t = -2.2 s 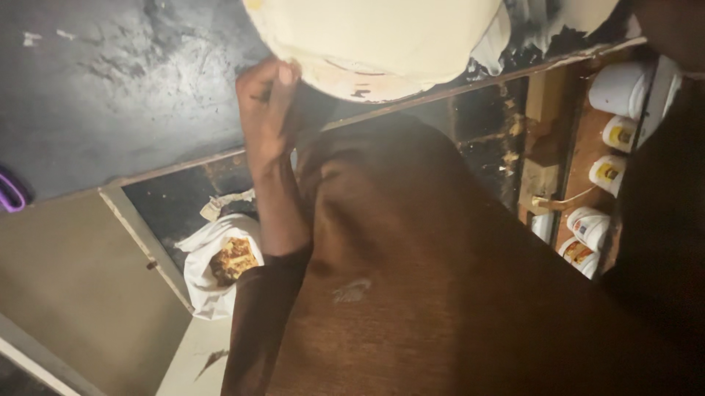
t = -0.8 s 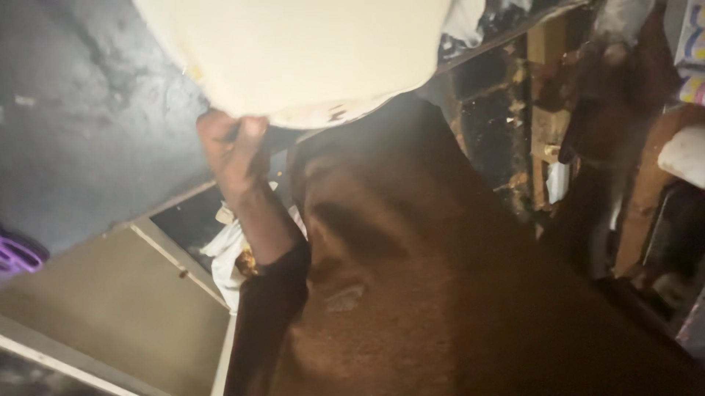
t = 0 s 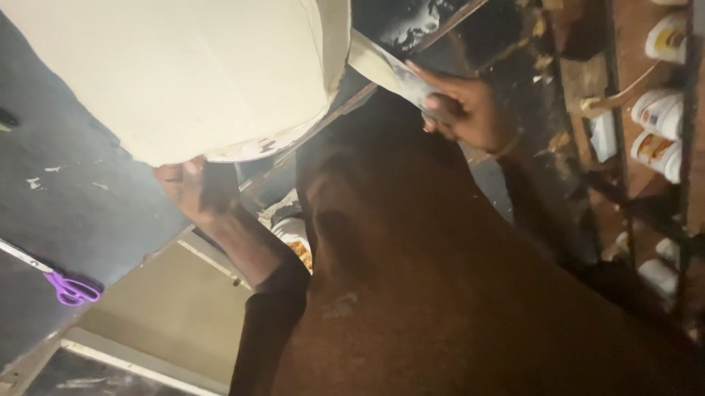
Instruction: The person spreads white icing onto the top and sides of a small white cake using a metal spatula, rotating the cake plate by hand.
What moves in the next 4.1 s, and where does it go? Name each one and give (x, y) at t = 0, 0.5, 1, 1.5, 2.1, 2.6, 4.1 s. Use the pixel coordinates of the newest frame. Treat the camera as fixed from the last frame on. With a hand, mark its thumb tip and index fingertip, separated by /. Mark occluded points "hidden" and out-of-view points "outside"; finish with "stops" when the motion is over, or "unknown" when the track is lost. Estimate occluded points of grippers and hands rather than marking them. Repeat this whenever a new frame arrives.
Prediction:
white iced cake on round turntable plate: (198, 61) (217, 93) (211, 91) (217, 91) (217, 101) (220, 99) (140, 27)
metal icing spatula with purple handle: (399, 77) (472, 13) (440, 80) (408, 56) (308, 87) (324, 100) outside
left hand: (193, 162)/(180, 125) (199, 183)/(225, 168) (231, 194)/(229, 173) (167, 181)/(190, 143) (158, 177)/(180, 140) (174, 175)/(193, 145) (170, 158)/(159, 133)
right hand: (424, 100)/(410, 66) (503, 65)/(516, 59) (466, 130)/(458, 110) (416, 119)/(399, 32) (278, 106)/(307, 95) (330, 120)/(292, 53) (448, 61)/(444, 17)

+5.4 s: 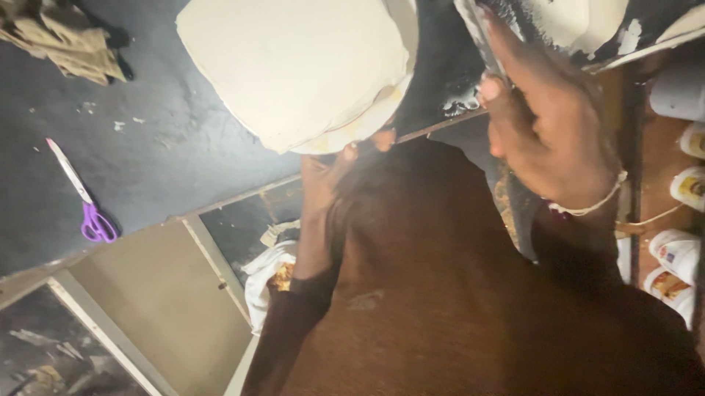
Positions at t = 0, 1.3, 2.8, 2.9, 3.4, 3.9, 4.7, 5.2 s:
white iced cake on round turntable plate: (297, 61) (300, 94) (295, 43) (293, 42) (310, 48) (336, 66) (327, 101) (319, 100)
metal icing spatula with purple handle: (485, 46) (414, 70) (493, 108) (548, 85) (519, 69) (551, 65) (481, 75) (434, 81)
left hand: (355, 144)/(337, 110) (366, 145)/(356, 112) (291, 141)/(284, 115) (291, 140)/(283, 116) (304, 143)/(298, 118) (364, 154)/(356, 129) (376, 156)/(361, 123) (372, 154)/(356, 122)
right hand: (493, 89)/(492, 21) (444, 127)/(423, 67) (520, 148)/(535, 104) (564, 137)/(589, 97) (529, 139)/(538, 101) (552, 101)/(555, 44) (455, 115)/(443, 64) (452, 121)/(440, 63)

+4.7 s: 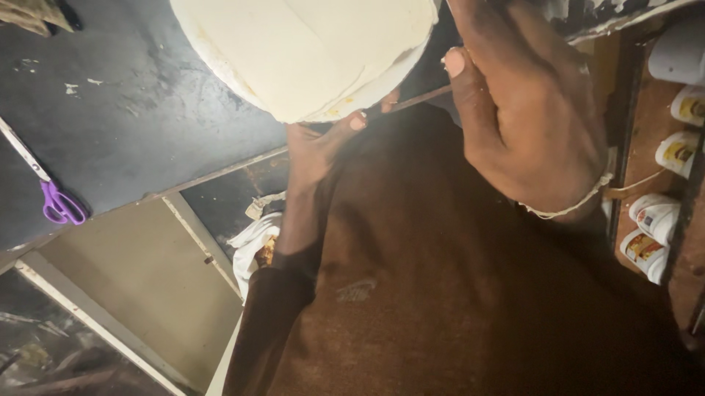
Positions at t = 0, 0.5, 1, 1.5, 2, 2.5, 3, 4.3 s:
white iced cake on round turntable plate: (306, 46) (297, 46) (288, 40) outside outside outside (291, 12) (323, 64)
metal icing spatula with purple handle: (503, 8) (445, 15) (471, 45) (493, 44) (575, 36) (535, 34) (494, 31) (494, 31)
left hand: (366, 117)/(349, 76) (361, 114)/(342, 75) (354, 108)/(330, 73) (352, 108)/(321, 61) (359, 101)/(330, 42) (328, 107)/(310, 67) (377, 101)/(364, 57) (370, 119)/(371, 76)
right hand: (469, 62)/outside (463, 71)/outside (496, 131)/(497, 72) (510, 106)/(503, 61) (561, 57)/(584, 20) (546, 87)/(562, 39) (528, 119)/(534, 70) (484, 44)/(482, 40)

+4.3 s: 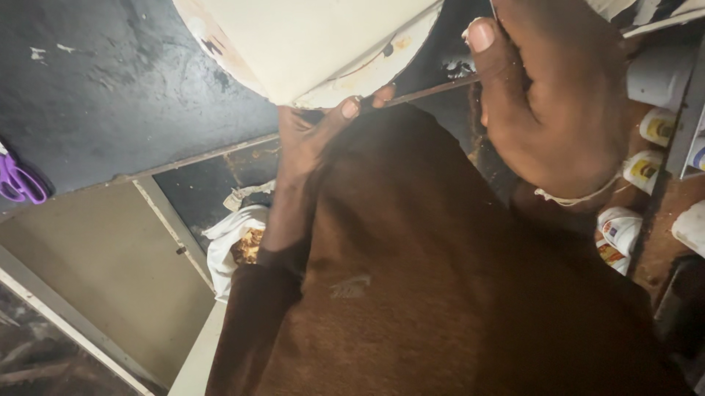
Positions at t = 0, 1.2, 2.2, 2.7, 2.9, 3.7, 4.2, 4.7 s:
white iced cake on round turntable plate: (308, 38) (274, 9) outside outside outside (317, 13) (301, 48) (300, 45)
metal icing spatula with purple handle: (492, 9) (590, 30) (457, 42) (483, 22) (494, 33) (577, 20) (483, 20) (451, 20)
left hand: (358, 101)/(360, 56) (335, 98)/(311, 52) (330, 90)/(323, 48) (335, 94)/(321, 41) (340, 99)/(324, 48) (370, 125)/(373, 93) (327, 124)/(341, 100) (322, 116)/(338, 100)
right hand: (482, 21)/(479, 19) (566, 100)/(591, 46) (491, 112)/(506, 57) (511, 107)/(514, 60) (523, 109)/(534, 62) (579, 93)/(585, 25) (488, 54)/outside (461, 46)/outside

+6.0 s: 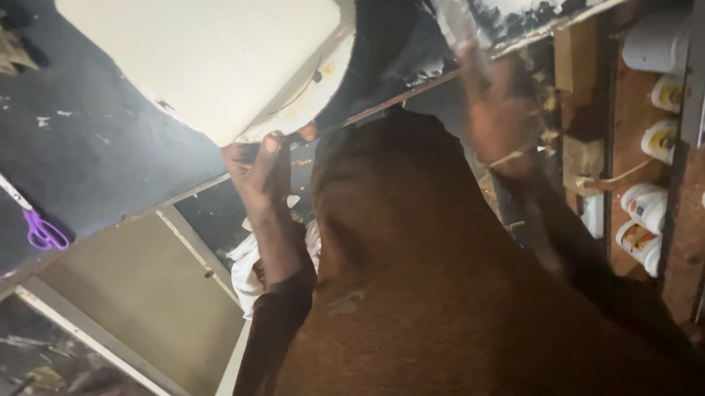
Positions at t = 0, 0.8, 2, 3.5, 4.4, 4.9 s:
white iced cake on round turntable plate: (215, 55) (212, 26) (193, 95) outside (322, 17) (322, 17)
metal icing spatula with purple handle: (457, 24) (406, 70) (424, 159) (406, 36) outside outside
left hand: (276, 139)/(272, 108) (276, 129)/(267, 87) (195, 165)/(212, 147) (194, 120)/(202, 87) (289, 59)/(268, 50) (289, 86)/(270, 88)
right hand: (478, 94)/(465, 55) (453, 121)/(449, 83) (450, 182)/(439, 163) (406, 80)/(412, 25) unknown

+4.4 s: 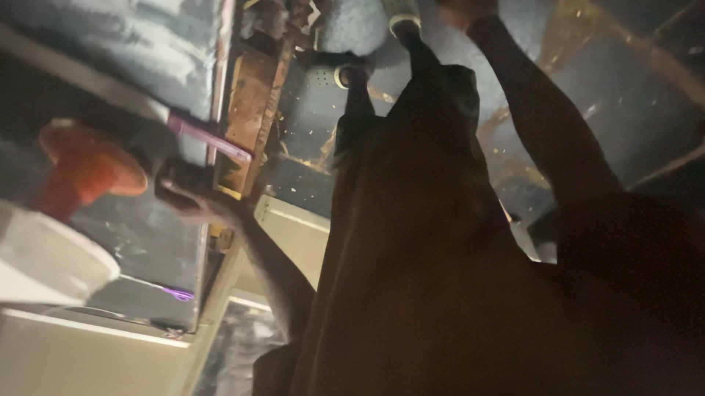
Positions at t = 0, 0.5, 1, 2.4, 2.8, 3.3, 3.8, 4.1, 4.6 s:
white iced cake on round turntable plate: (46, 259) (46, 259) (46, 259) outside outside outside outside outside outside
serrated metal icing scraper: hidden hidden hidden (94, 195) outside outside outside outside (22, 247)
left hand: (167, 179)/(163, 173) (184, 194)/(187, 193) (209, 174)/(212, 170) (116, 286)/(115, 269) (116, 293)/(112, 278) (124, 284)/(118, 276) (122, 289)/(111, 277) (122, 287)/(111, 272) (117, 290)/(107, 274)

